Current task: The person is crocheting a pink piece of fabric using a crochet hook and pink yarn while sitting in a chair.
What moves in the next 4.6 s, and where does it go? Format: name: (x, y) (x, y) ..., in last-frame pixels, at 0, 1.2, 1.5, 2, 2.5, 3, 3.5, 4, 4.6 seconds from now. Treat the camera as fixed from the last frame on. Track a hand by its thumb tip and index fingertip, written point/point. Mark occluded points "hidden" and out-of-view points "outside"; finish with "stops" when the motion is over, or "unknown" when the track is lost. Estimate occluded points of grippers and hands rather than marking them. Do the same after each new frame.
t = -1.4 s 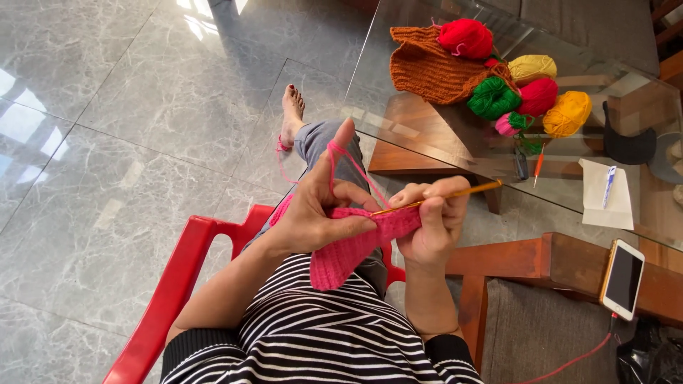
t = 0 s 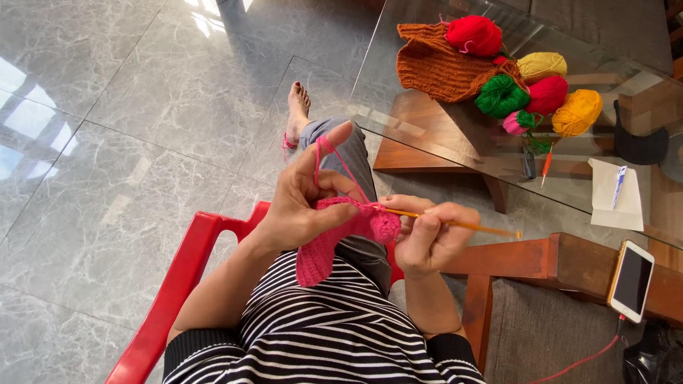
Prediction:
orange metal crochet hook: (448, 222) (394, 209) (380, 219) (437, 228) (435, 211) (400, 211) (395, 210) (427, 222) (435, 230)
left hand: (361, 214)/(343, 122) (372, 216)/(326, 122) (367, 208)/(321, 130) (367, 224)/(349, 136) (362, 232)/(376, 160) (371, 200)/(355, 137) (366, 202)/(347, 131) (357, 208)/(354, 145) (358, 222)/(373, 170)
right hand: (437, 221)/(434, 218) (383, 213)/(384, 204) (364, 218)/(374, 213) (423, 231)/(417, 220) (430, 213)/(419, 214) (384, 209)/(390, 206) (375, 208)/(375, 200) (412, 222)/(410, 213) (424, 232)/(422, 224)

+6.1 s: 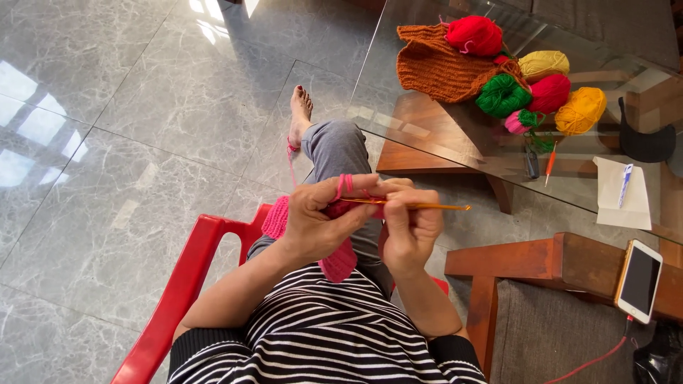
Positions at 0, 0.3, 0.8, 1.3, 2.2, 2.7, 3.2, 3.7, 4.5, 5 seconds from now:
pink crocheted fabric: (336, 237) (340, 232) (342, 220) (336, 224) (345, 236) (359, 237) (397, 284) (355, 233) (340, 215) (343, 225)
orange metal crochet hook: (406, 204) (407, 190) (392, 177) (391, 178) (420, 205) (436, 198) (539, 288) (424, 188) (400, 193) (414, 180)
small pink yarn ball: (291, 145) (291, 145) (291, 145) (291, 145) (291, 145) (290, 148) (288, 153) (288, 160) (287, 169) (287, 169)
left hand: (378, 209)/(377, 175) (369, 198)/(373, 182) (356, 190)/(357, 174) (356, 187)/(356, 170) (380, 204)/(387, 159) (351, 180)/(341, 135) (404, 364)/(500, 358) (323, 217)/(303, 113) (374, 190)/(328, 116) (368, 217)/(363, 138)
right hand: (394, 201)/(394, 202) (391, 202)/(402, 182) unknown

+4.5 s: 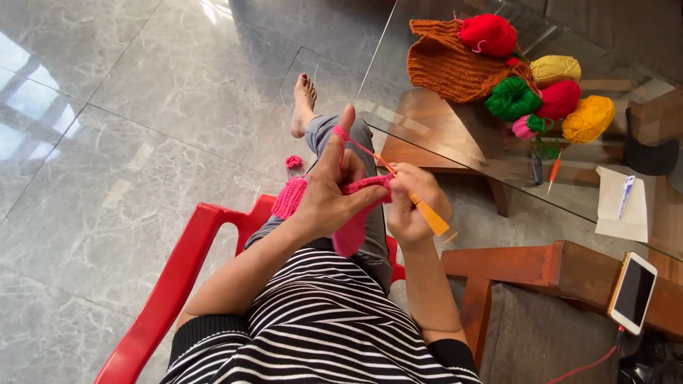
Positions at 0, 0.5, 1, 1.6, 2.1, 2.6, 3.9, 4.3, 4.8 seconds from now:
pink crocheted fabric: (348, 215) (352, 226) (343, 225) (337, 230) (342, 230) (340, 227) (340, 238) (344, 233) (350, 237)
orange metal crochet hook: (412, 196) (427, 184) (434, 194) (398, 215) (440, 209) (406, 212) (448, 233) (428, 197) (433, 197)
left hand: (385, 191)/(341, 111) (378, 220)/(378, 137) (372, 214)/(372, 140) (374, 209)/(361, 126) (372, 217)/(382, 153) (373, 201)/(371, 140) (365, 216)/(389, 191) (369, 212)/(372, 203) (354, 198)/(336, 179)
right hand: (392, 181)/(394, 178) (426, 183)/(413, 184) (415, 194)/(408, 193) (379, 216)/(383, 206) (440, 210)/(426, 208) (379, 207)/(387, 200) (417, 214)/(413, 206) (418, 196)/(417, 196) (426, 196)/(421, 196)

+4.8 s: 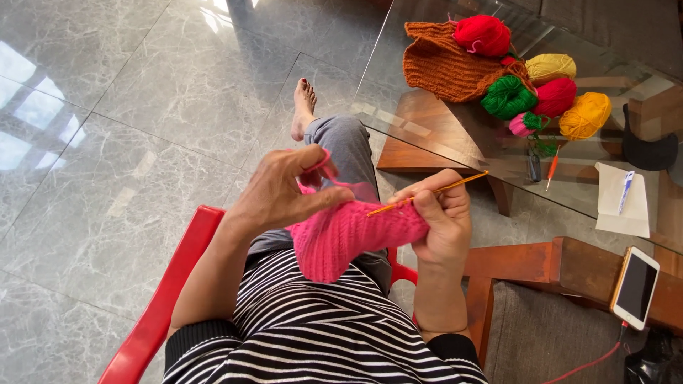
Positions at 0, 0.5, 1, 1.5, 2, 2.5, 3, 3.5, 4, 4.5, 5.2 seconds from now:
pink crocheted fabric: (347, 235) (359, 232) (341, 234) (336, 231) (322, 241) (332, 238) (355, 219) (343, 225) (335, 227) (340, 226) (345, 232)
orange metal crochet hook: (428, 194) (419, 194) (402, 226) (420, 213) (440, 223) (434, 194) (435, 199) (422, 191) (435, 203) (388, 219) (434, 191)
left hand: (350, 196)/(332, 178) (357, 242)/(341, 108) (386, 199)/(329, 113) (373, 216)/(338, 109) (359, 240)/(371, 132) (372, 233)/(378, 133) (381, 208)/(367, 127) (373, 217)/(375, 139) (369, 219)/(381, 153) (381, 202)/(367, 131) (375, 219)/(383, 156)
right hand: (421, 193)/(417, 193) (413, 194)/(411, 194) (383, 209)/(388, 205) (408, 219)/(406, 209) (426, 227)/(421, 218) (429, 199)/(421, 195) (420, 192)/(420, 190) (424, 194)/(414, 189) (419, 202)/(416, 198) (370, 210)/(376, 209) (437, 194)/(428, 192)

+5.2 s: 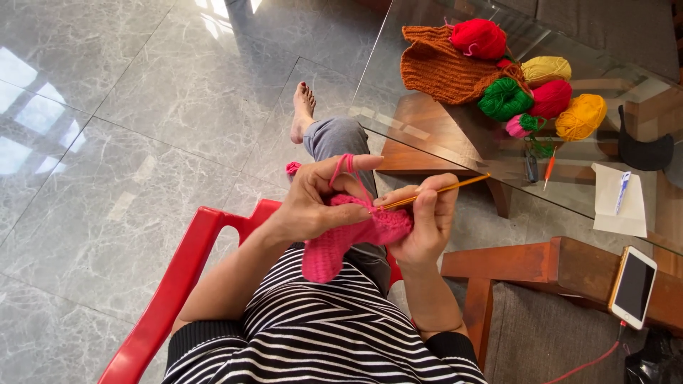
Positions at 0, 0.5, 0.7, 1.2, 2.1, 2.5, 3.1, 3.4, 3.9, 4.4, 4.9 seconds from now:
pink crocheted fabric: (344, 233) (338, 232) (336, 228) (337, 232) (332, 235) (344, 228) (353, 226) (341, 227) (339, 230) (325, 248) (348, 229)
orange metal crochet hook: (431, 192) (401, 209) (380, 214) (383, 211) (428, 194) (432, 200) (423, 205) (391, 217) (429, 225) (433, 214) (412, 195)
left hand: (373, 219)/(380, 157) (369, 198)/(358, 141) (367, 195)/(349, 127) (368, 196)/(347, 129) (363, 213)/(377, 169) (367, 211)/(372, 193) (389, 223)/(342, 119) (381, 205)/(347, 132) (369, 218)/(353, 127) (345, 234)/(384, 187) (376, 194)/(384, 184)
right hand: (434, 194)/(425, 193) (380, 203)/(387, 199) (362, 207)/(370, 204) (366, 203)/(373, 199) (423, 196)/(416, 196) (413, 197)/(411, 197) (416, 205)/(418, 199) (375, 209)/(382, 207) (414, 230)/(410, 217) (430, 219)/(422, 214) (403, 194)/(400, 193)

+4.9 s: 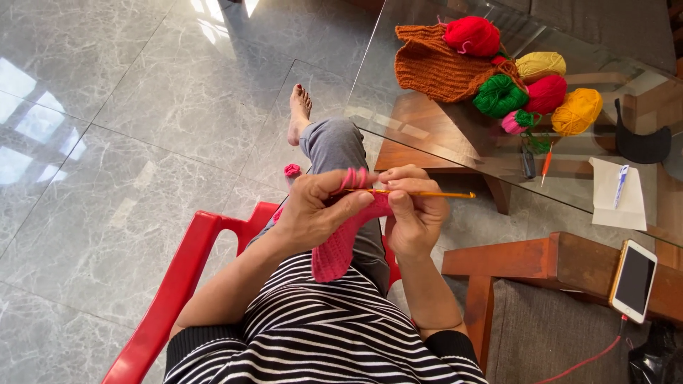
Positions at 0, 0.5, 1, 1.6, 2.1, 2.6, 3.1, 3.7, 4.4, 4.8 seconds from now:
pink crocheted fabric: (344, 228) (335, 217) (356, 198) (352, 205) (350, 217) (344, 215) (339, 221) (330, 229) (334, 225) (333, 210)
orange metal crochet hook: (408, 193) (402, 182) (395, 156) (397, 166) (408, 176) (409, 180) (398, 216) (422, 192) (427, 203) (385, 219)
left hand: (371, 193)/(379, 183) (353, 181)/(343, 190) (352, 166)/(353, 167) (357, 171)/(357, 174) (371, 184)/(370, 182) (375, 197)/(359, 133) (373, 199)/(367, 141) (358, 224)/(371, 177) (355, 213)/(366, 172) (365, 198)/(361, 150)
right hand: (398, 192)/(395, 191) (378, 207)/(372, 194) (416, 164)/(406, 169) (405, 170)/(399, 155) (401, 174)/(392, 176) (385, 178)/(383, 175) (381, 209)/(387, 201) (410, 194)/(405, 190) (405, 200)/(403, 194) (365, 203)/(371, 199)

